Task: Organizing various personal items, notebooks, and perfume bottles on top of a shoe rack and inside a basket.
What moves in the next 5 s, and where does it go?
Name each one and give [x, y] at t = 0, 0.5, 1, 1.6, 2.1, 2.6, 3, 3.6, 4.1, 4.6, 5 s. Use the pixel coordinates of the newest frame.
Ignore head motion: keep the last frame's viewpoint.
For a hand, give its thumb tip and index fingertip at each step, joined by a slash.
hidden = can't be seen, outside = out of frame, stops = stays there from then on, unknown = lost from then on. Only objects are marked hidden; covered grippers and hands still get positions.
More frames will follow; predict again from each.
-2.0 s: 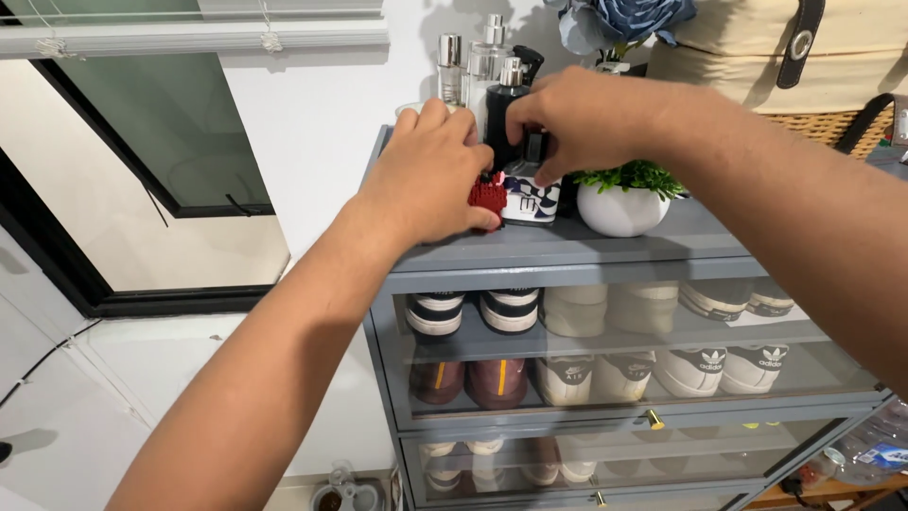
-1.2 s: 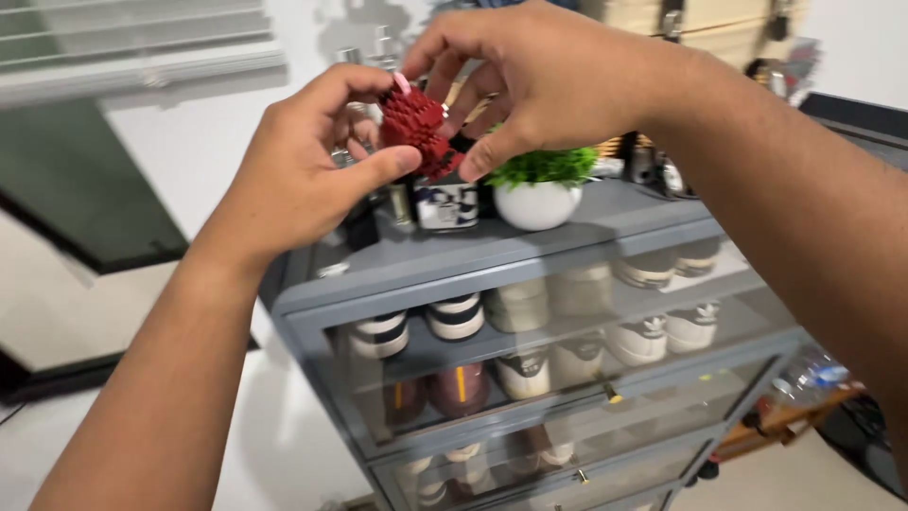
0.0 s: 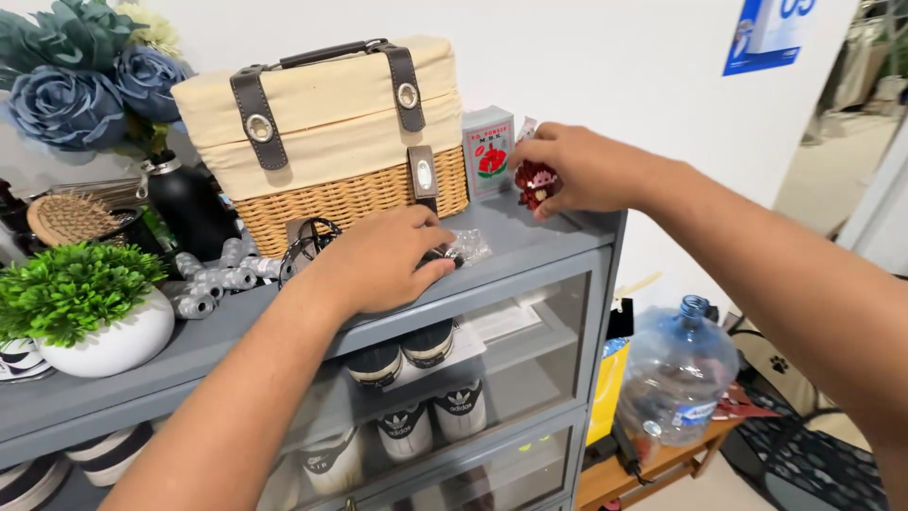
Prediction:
red block figurine: [536, 185] [500, 193] [495, 177] hidden hidden hidden hidden hidden hidden [498, 185] [498, 185]
metal tool in clear plastic wrap: [465, 248] [465, 248] [465, 248] [446, 235] [483, 218] [421, 113] [428, 117] [459, 114] [442, 91] [502, 48] [549, 37]
yellow tape roll: [387, 235] [387, 235] [387, 235] [395, 237] [408, 215] [375, 127] [402, 155] [419, 145] [390, 84] [461, 36] [514, 14]
black patterned lanyard: [315, 238] [315, 238] [315, 238] [315, 238] [315, 238] [315, 238] [376, 263] [349, 191] [338, 123] [401, 96] [463, 107]
left hand: [447, 267]/[447, 243] [430, 276]/[430, 240] [315, 307]/[328, 254] [388, 252]/[382, 217] [385, 228]/[403, 204] [367, 134]/[369, 88] [373, 292]/[365, 221] [347, 176]/[332, 175] [357, 94]/[348, 68] [283, 173]/[271, 177] [283, 267]/[308, 230]
right hand: [538, 221]/[511, 171] [510, 210]/[480, 186] [479, 200]/[477, 166] [452, 248]/[452, 228] [493, 230]/[481, 198] [419, 149]/[427, 86] [422, 162]/[432, 98] [436, 158]/[445, 83] [377, 109]/[364, 78] [439, 71]/[444, 37] [499, 48]/[497, 35]

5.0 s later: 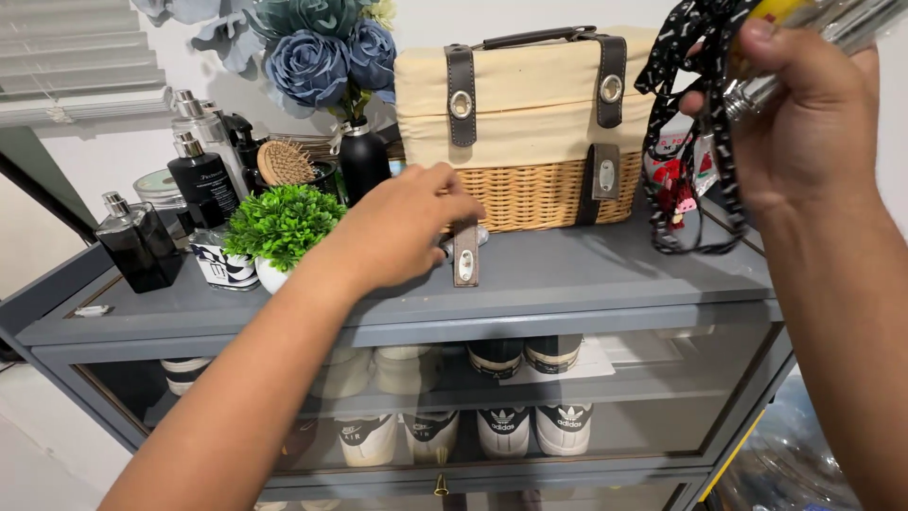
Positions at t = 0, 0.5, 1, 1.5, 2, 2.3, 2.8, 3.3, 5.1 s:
metal tool in clear plastic wrap: [816, 43] [796, 73] [726, 113] [718, 128] [734, 124] [857, 66] outside hidden hidden
yellow tape roll: [773, 11] [761, 33] [756, 44] [752, 53] [749, 62] [832, 37] outside hidden hidden
black patterned lanyard: [691, 114] [681, 133] [651, 154] [645, 169] [660, 156] [760, 119] [860, 90] outside hidden
wicker basket with cream lid: [522, 131] [522, 131] [522, 131] [522, 131] [522, 131] [522, 131] [552, 131] [531, 123] hidden
left hand: [445, 245]/[476, 214] [461, 162]/[453, 164] [440, 242]/[440, 228] [408, 220]/[397, 207] [415, 153]/[403, 134] [515, 130]/[531, 47] [465, 110]/[545, 39] outside unknown
right hand: [754, 50]/[754, 34] [750, 55]/[752, 60] [734, 72]/[718, 68] [726, 90]/[709, 90] [745, 88]/[726, 89] [871, 43]/[846, 43] outside outside [387, 218]/[376, 215]

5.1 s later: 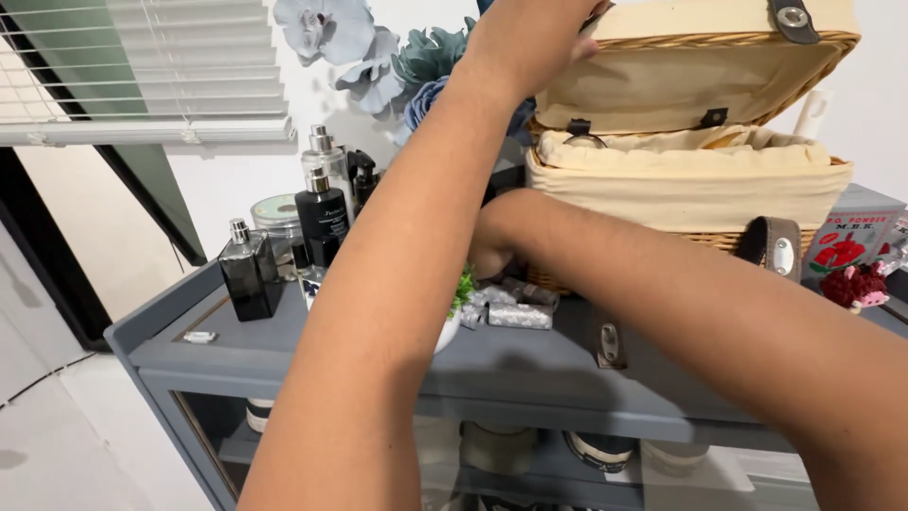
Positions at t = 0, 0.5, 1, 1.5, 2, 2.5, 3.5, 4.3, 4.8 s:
wicker basket with cream lid: hidden hidden [701, 198] [717, 202] [692, 201] [683, 206] [669, 201] [681, 198] [658, 196]
bunch of gray bag rolls: [497, 298] [468, 305] [484, 303] [513, 284] outside [700, 45] hidden hidden hidden
gray bag roll: [519, 317] [519, 317] [519, 317] [519, 317] [519, 317] [519, 317] [546, 335] [621, 107] hidden
small bunch of gray bag rolls: hidden hidden hidden hidden [594, 309] [594, 309] [594, 309] [594, 309] [526, 304]
right hand: [484, 276]/[469, 270] [458, 337]/[482, 287] [501, 336]/[471, 288] [532, 307]/[503, 267] outside [700, 59]/[662, 34] [630, 151]/[593, 146] [670, 109]/[646, 98] [662, 141]/[643, 133]

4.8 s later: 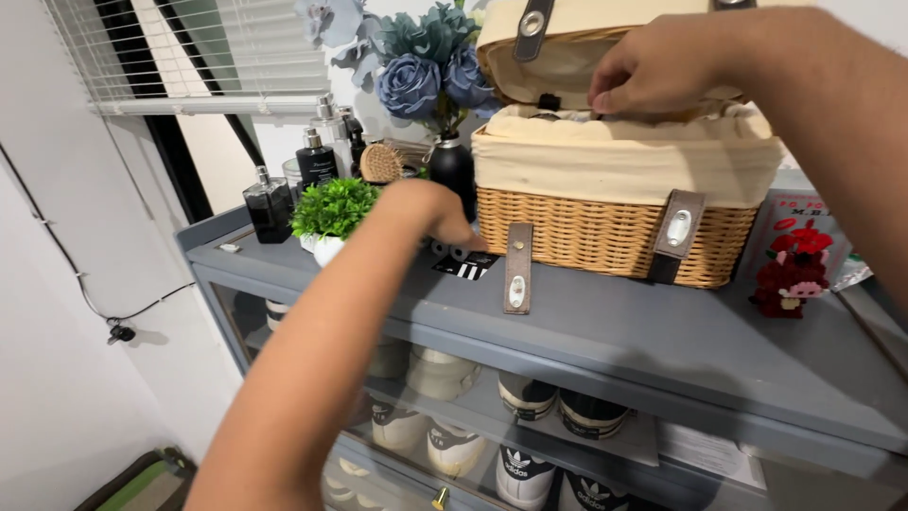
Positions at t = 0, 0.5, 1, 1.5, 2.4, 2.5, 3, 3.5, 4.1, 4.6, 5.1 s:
small bunch of gray bag rolls: [451, 248] [496, 205] [555, 149] [636, 71] hidden hidden hidden hidden hidden hidden hidden
black vase with blue flowers: [437, 114] [437, 114] [437, 114] [437, 114] [437, 114] [437, 114] [437, 114] [464, 111] [459, 108] [449, 110] [430, 110]
left hand: [477, 253]/[447, 232] [483, 245]/[478, 234] [472, 200]/[469, 171] [629, 111]/[664, 54] [492, 106]/[507, 49] [488, 127]/[512, 57] [310, 53]/[303, 29] [270, 143]/[281, 119] [265, 169]/[278, 146] [277, 164]/[287, 139] [312, 122]/[317, 92]
right hand: [600, 111]/[597, 104] [592, 132]/[601, 114] [619, 111]/[611, 101] [660, 59]/[636, 41] [719, 84]/[692, 17] [734, 83]/outside [496, 207]/[505, 189] [452, 193]/[444, 150] [451, 177]/[448, 167] [439, 198]/[431, 155] [424, 201]/[403, 142]

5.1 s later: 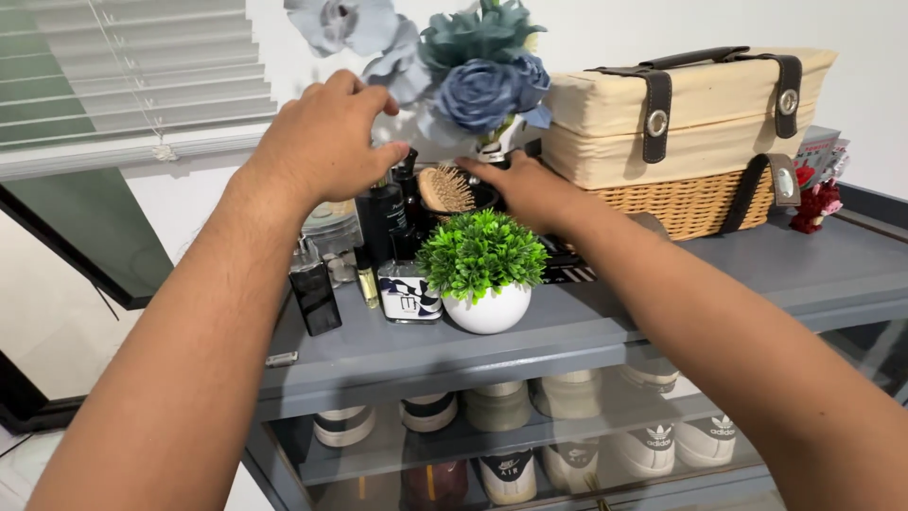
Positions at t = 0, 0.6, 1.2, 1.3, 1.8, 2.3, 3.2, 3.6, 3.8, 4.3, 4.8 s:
wicker basket with cream lid: [681, 146] [681, 146] [681, 146] [681, 146] [681, 146] [681, 146] [681, 146] [681, 146] [681, 146] [648, 141] [637, 144]
green plant in round white pot: [485, 271] [485, 271] [485, 271] [485, 271] [493, 270] [782, 165] outside stops
left hand: [400, 152]/[386, 114] [375, 159]/[362, 112] [448, 235]/[440, 157] [474, 283]/[475, 192] [490, 294]/[492, 210] [565, 296]/[561, 209] [841, 271]/[823, 262] [756, 152]/[774, 125] [796, 114]/[825, 96] [820, 79]/[825, 67] [778, 111]/[802, 89]
right hand: [494, 219]/[453, 161] [507, 209]/[476, 168] [453, 200]/[445, 157] [462, 192]/[453, 144] [496, 316]/[499, 183] [799, 227]/[828, 86] outside [832, 203]/[805, 170] [796, 196]/[783, 176] [783, 101]/[789, 96] [777, 110]/[761, 104]

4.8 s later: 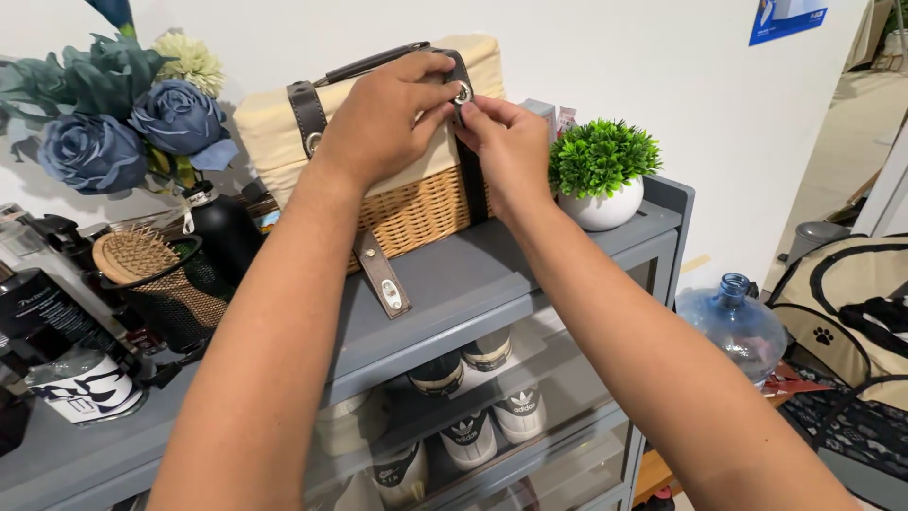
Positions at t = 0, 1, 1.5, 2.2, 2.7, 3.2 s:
wicker basket with cream lid: [380, 153] [377, 158] [374, 165] [392, 157] [400, 156] [401, 158]
left hand: [448, 112]/[458, 87] [440, 100]/[471, 70] [449, 108]/[465, 57] [296, 201]/[326, 156] [301, 161]/[309, 136] [316, 171]/[307, 159]
right hand: [471, 105]/[460, 99] [466, 121]/[473, 98] [474, 109]/[474, 98] [385, 295]/[364, 288] [345, 164]/[351, 164] [349, 160]/[354, 160]

